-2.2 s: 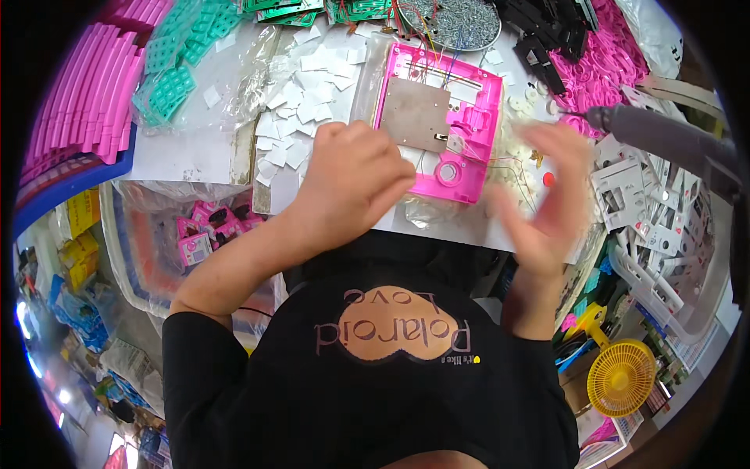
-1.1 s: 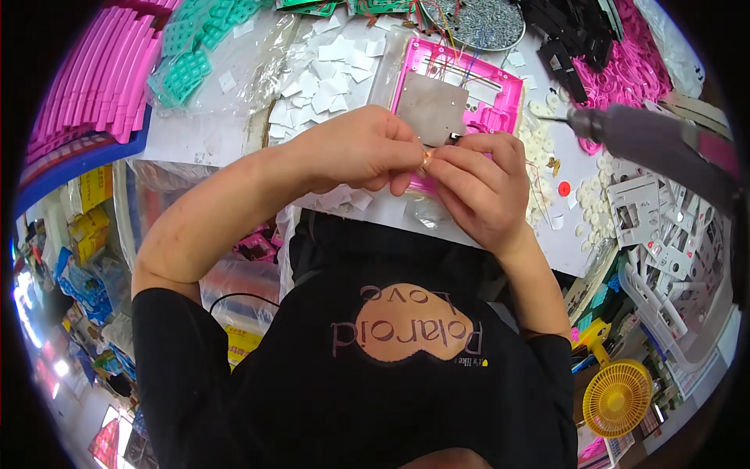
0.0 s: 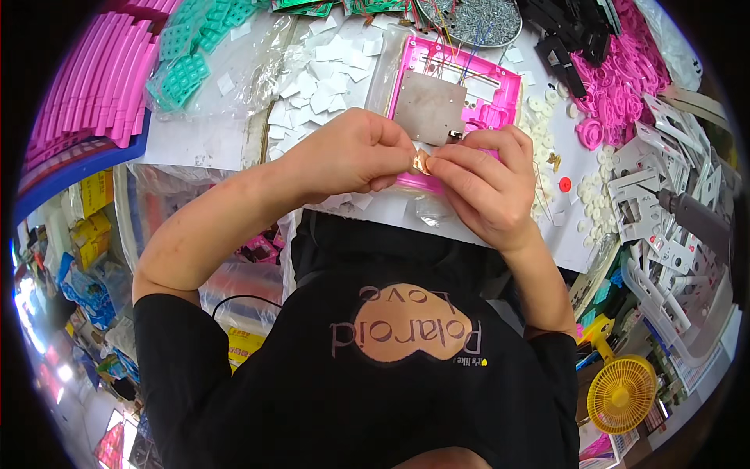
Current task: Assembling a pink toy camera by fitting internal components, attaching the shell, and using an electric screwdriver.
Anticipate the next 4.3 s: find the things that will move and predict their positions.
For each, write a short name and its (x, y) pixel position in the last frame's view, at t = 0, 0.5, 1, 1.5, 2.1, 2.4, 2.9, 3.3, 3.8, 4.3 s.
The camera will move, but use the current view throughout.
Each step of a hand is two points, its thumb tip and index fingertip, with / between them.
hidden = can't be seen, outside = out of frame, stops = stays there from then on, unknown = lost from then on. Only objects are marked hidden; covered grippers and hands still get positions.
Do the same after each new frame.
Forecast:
copper contact plate with red wire: (421, 162) (431, 161) (421, 149) (413, 150) (404, 151) (404, 151) hidden hidden hidden (404, 150)
left hand: (416, 163)/(409, 173) (424, 163)/(420, 164) (422, 136)/(423, 141) (416, 140)/(423, 133) (397, 90)/(400, 72) (362, 174)/(354, 165) (410, 98)/(415, 110) (408, 119)/(415, 101) (442, 178)/(447, 162) (388, 180)/(401, 153)
right hand: (444, 178)/(438, 162) (441, 170)/(448, 157) (430, 162)/(430, 151) (430, 169)/(417, 157) (434, 175)/(414, 161) (433, 185)/(414, 150) (447, 191)/(410, 150) (433, 195)/(416, 146) (470, 177)/(473, 160) (464, 148)/(467, 138)

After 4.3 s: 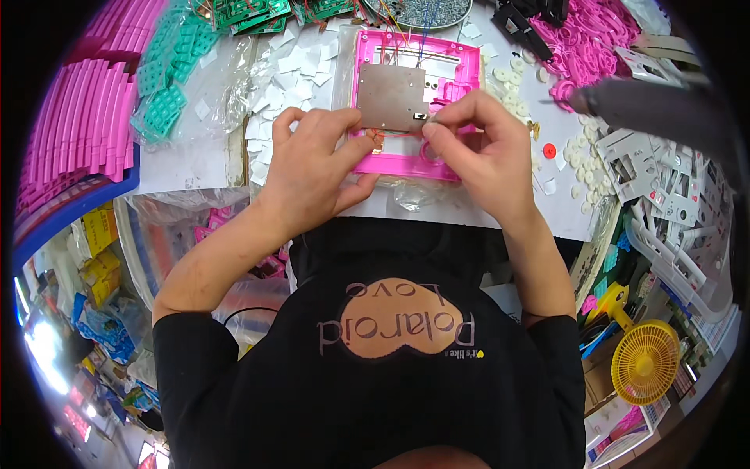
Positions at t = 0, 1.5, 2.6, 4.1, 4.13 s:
bunch of thin colored wires: (404, 47) (404, 47) (413, 50) (409, 78) (410, 79)
left hand: (366, 174)/(373, 145) (416, 222)/(446, 182) (395, 145)/(401, 117) (411, 27)/(405, 24) (413, 27)/(406, 22)
right hand: (431, 128)/(434, 118) (458, 180)/(456, 175) (429, 56)/(436, 61) (403, 115)/(404, 103) (398, 126)/(397, 113)

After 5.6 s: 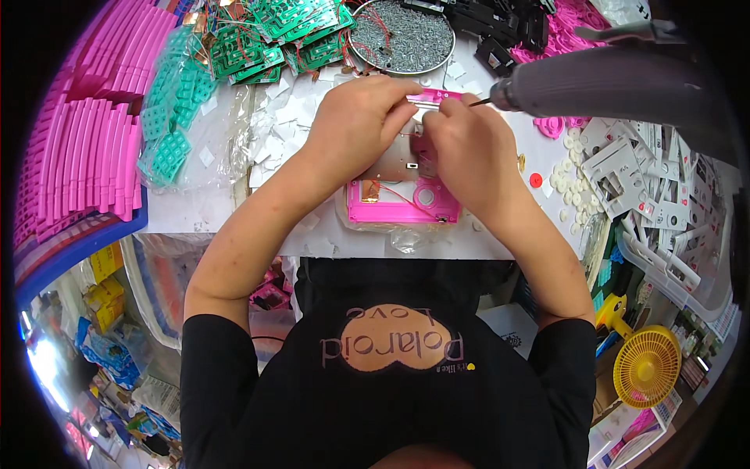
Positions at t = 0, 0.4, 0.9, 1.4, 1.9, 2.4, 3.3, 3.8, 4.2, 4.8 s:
bunch of thin colored wires: hidden hidden hidden hidden hidden hidden (363, 105) (363, 105) (379, 97) (394, 120)
left hand: (410, 105)/(415, 91) (418, 118)/(415, 111) (419, 130)/(417, 123) (419, 124)/(408, 112) (415, 112)/(414, 107) (420, 121)/(428, 112) (330, 49)/(330, 44) (313, 32)/outside (372, 106)/(373, 68) (399, 95)/(391, 90)
right hand: (439, 137)/(439, 134) (432, 161)/(438, 152) (440, 159)/(444, 154) (430, 137)/(433, 125) (432, 135)/(434, 127) (441, 152)/(429, 134) (450, 174)/(438, 144) (494, 182)/(535, 82) (432, 143)/(429, 109) (410, 155)/(410, 127)

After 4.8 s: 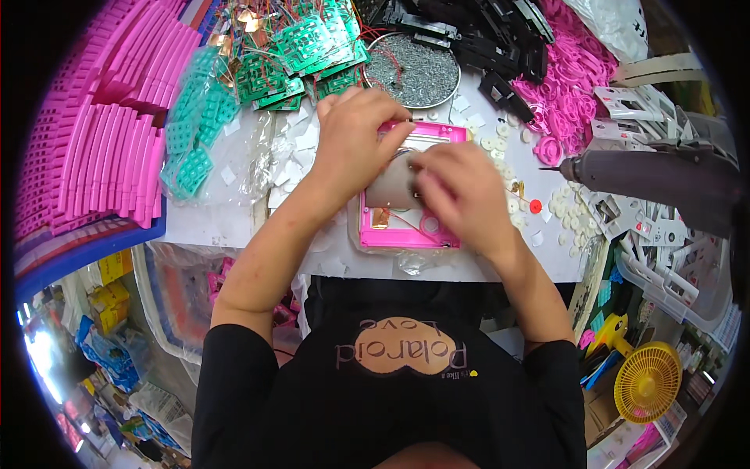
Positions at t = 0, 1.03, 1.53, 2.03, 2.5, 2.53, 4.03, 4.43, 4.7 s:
black plastic module: hidden hidden (456, 155) (429, 156) (405, 167) (406, 166) (418, 166) (414, 170) (410, 170)
bunch of thin colored wires: (405, 150) (411, 162) (402, 152) (375, 135) (378, 133) (379, 133) hidden hidden hidden
left hand: (410, 127)/(403, 122) (400, 178)/(401, 169) (390, 159)/(392, 149) (371, 137)/(371, 132) (372, 133)/(371, 127) (373, 136)/(372, 129) (387, 170)/(388, 160) (397, 150)/(389, 147) (398, 148)/(392, 143)
right hand: (419, 183)/(420, 157) (475, 64)/(481, 28) (463, 146)/(474, 122) (446, 165)/(460, 130) (420, 180)/(437, 150) stops

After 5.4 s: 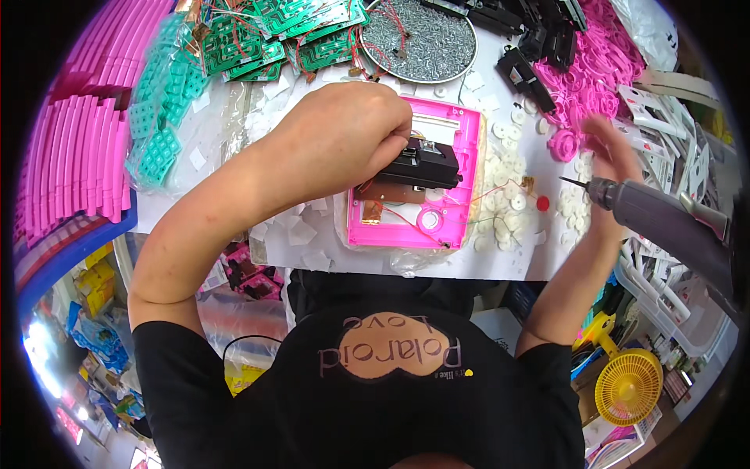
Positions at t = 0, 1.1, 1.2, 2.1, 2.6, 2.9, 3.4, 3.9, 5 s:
gray electric screwdriver: (670, 225) (625, 168) (620, 172) (624, 173) (633, 167) (637, 172) (624, 174) (640, 171) (639, 158)
left hand: (399, 138)/(392, 131) (400, 139)/(391, 133) (402, 138)/(391, 133) (404, 139)/(392, 134) (403, 141)/(392, 135) (403, 141)/(392, 135) (403, 142)/(394, 135) (428, 134)/(421, 120) (428, 110)/(428, 99)
right hand: (603, 165)/(595, 117) (509, 156)/(510, 76) (508, 153)/(508, 71) (507, 152)/(501, 76) (525, 141)/(518, 65) (520, 133)/(522, 63) (504, 142)/(508, 75) (556, 143)/(554, 59) (563, 122)/(556, 48)

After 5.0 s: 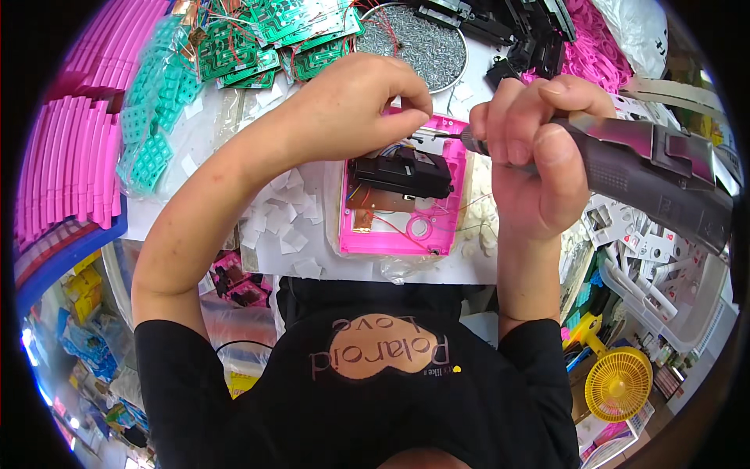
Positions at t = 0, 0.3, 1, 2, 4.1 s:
gray electric screwdriver: (621, 168) (634, 180) (640, 230) (657, 196) (657, 196)
bunch of thin colored wires: (393, 149) hidden hidden (404, 135) (404, 150)
left hand: (417, 122)/(417, 111) (430, 139)/(426, 129) (419, 169)/(423, 161) (393, 138)/(389, 130) (387, 153)/(377, 144)
right hand: (549, 140)/(545, 69) (586, 152)/(582, 72) (618, 273)/(643, 181) (416, 188)/(437, 141) (423, 199)/(410, 165)

